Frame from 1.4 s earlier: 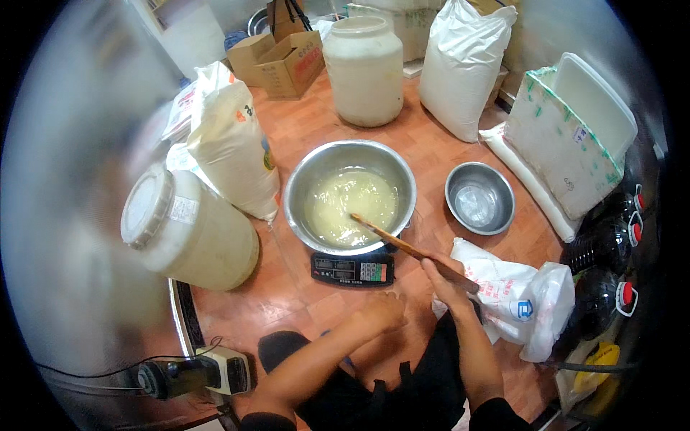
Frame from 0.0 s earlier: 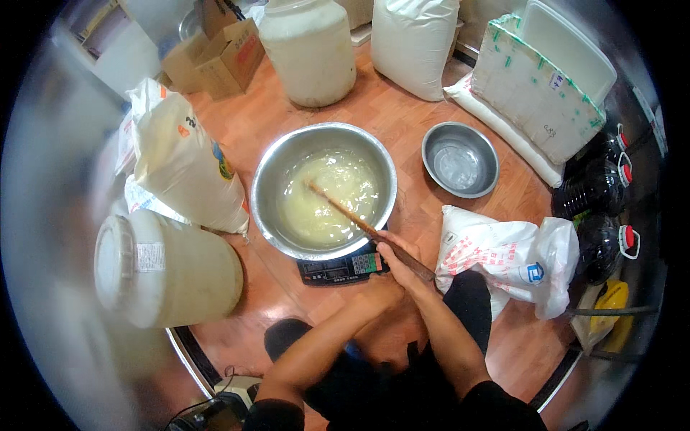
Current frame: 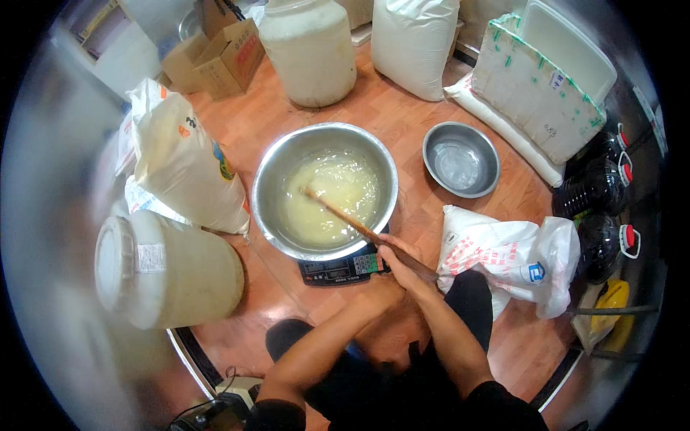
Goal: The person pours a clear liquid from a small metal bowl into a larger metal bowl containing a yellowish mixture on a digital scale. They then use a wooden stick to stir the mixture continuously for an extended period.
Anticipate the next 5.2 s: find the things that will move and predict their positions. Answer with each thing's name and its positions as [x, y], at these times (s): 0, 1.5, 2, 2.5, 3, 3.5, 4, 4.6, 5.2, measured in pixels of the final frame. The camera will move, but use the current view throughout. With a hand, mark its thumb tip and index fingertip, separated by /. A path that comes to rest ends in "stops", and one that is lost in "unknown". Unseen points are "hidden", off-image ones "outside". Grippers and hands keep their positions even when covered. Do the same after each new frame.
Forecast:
long wooden stick: [373, 236] [437, 241] [384, 244] [376, 233] [372, 224] [372, 223] [388, 230] [379, 242] [412, 247]
right hand: [385, 249]/[383, 239] [446, 244]/[443, 238] [403, 254]/[400, 245] [384, 245]/[382, 233] [383, 240]/[381, 229] [386, 238]/[383, 230] [406, 243]/[403, 237] [400, 252]/[395, 243] [430, 252]/[427, 247]

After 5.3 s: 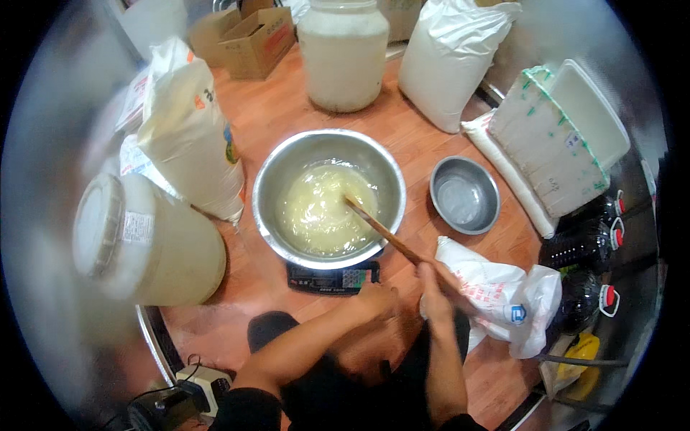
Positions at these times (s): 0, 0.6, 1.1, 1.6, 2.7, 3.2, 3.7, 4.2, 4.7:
long wooden stick: [411, 255] [361, 247] [368, 250] [363, 260] [408, 264] [403, 249] [424, 267] [404, 268] [405, 264]
right hand: [419, 268]/[417, 259] [382, 264]/[379, 258] [389, 264]/[386, 259] [392, 272]/[387, 265] [427, 277]/[423, 271] [416, 262]/[413, 257] [448, 266]/[441, 268] [426, 268]/[421, 268] [424, 265]/[419, 265]

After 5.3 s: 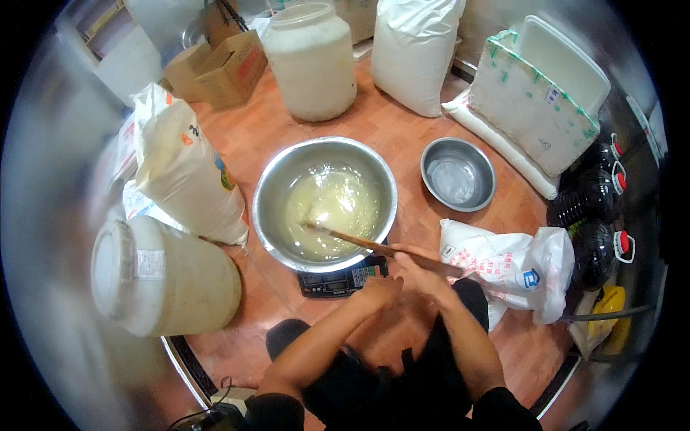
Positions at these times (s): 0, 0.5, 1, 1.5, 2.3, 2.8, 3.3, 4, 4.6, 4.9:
long wooden stick: [385, 251] [391, 222] [424, 226] [406, 230] [416, 232] [398, 229] [390, 233] [406, 234] [392, 243] [397, 232]
right hand: [404, 255]/[400, 245] [401, 232]/[400, 225] [435, 227]/[430, 230] [426, 233]/[420, 241] [433, 242]/[425, 240] [414, 241]/[410, 238] [409, 240]/[403, 239] [425, 240]/[418, 242] [416, 249]/[411, 249] [415, 244]/[410, 242]

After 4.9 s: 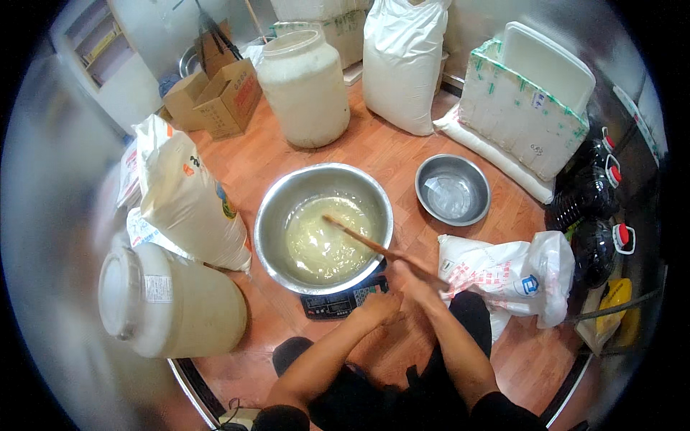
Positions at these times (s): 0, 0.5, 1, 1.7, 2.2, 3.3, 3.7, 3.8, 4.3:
long wooden stick: [387, 253] [375, 265] [391, 269] [381, 249] [368, 256] [416, 267] [402, 271] [415, 260] [406, 258]
right hand: [405, 263]/[400, 261] [396, 272]/[392, 265] [422, 266]/[418, 266] [406, 259]/[403, 257] [395, 265]/[393, 262] [444, 266]/[439, 263] [436, 269]/[430, 268] [439, 261]/[434, 260] [430, 263]/[426, 259]

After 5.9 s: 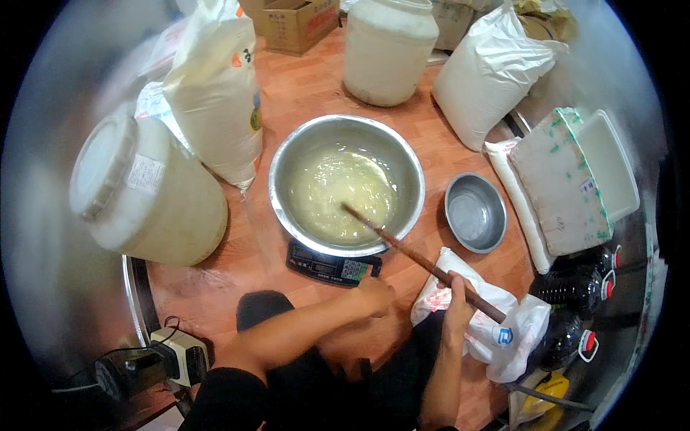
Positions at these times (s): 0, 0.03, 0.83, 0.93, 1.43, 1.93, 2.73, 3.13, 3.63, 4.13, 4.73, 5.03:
long wooden stick: [424, 263] [424, 258] [425, 258] [409, 243] [392, 249] [394, 257] [405, 240] [432, 258] [420, 253] [417, 246] [396, 264] [403, 242]
left hand: [386, 313]/[385, 290] [385, 313]/[385, 290] [383, 311]/[383, 293] [386, 311]/[384, 293] [384, 306]/[384, 295] [383, 306]/[381, 292] [385, 310]/[383, 290] [380, 307]/[379, 285] [380, 302]/[382, 282] stops
right hand: [450, 277]/[444, 271] [449, 273]/[444, 267] [453, 272]/[445, 268] [428, 264]/[425, 260] [419, 269]/[417, 263] [414, 273]/[411, 267] [409, 267]/[410, 258] [435, 271]/[433, 264] [425, 273]/[423, 266] [418, 268]/[417, 259] [412, 277]/[409, 270] [407, 266]/[409, 258]

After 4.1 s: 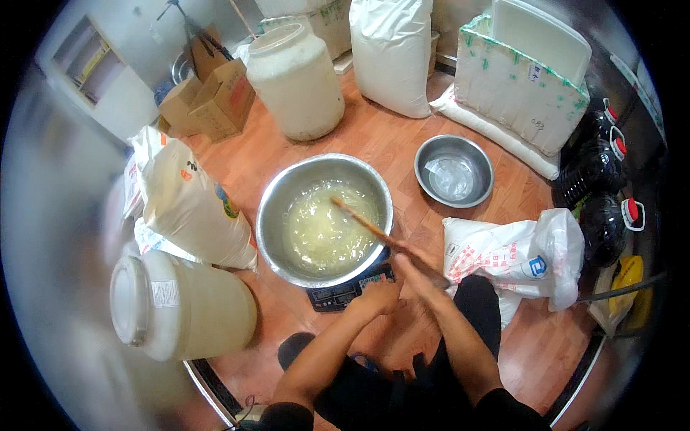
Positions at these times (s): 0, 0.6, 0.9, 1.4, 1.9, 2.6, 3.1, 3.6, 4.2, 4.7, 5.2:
long wooden stick: [390, 241] [384, 265] [378, 244] [375, 252] [378, 255] [402, 247] [393, 244] [374, 255] [397, 259] [407, 256] [409, 245]
right hand: [401, 259]/[398, 251] [403, 269]/[399, 264] [392, 263]/[393, 254] [391, 268]/[390, 256] [398, 259]/[395, 259] [418, 252]/[412, 254] [406, 258]/[402, 252] [395, 266]/[391, 257] [426, 255]/[421, 257] [435, 252]/[431, 252] [437, 243]/[435, 240]

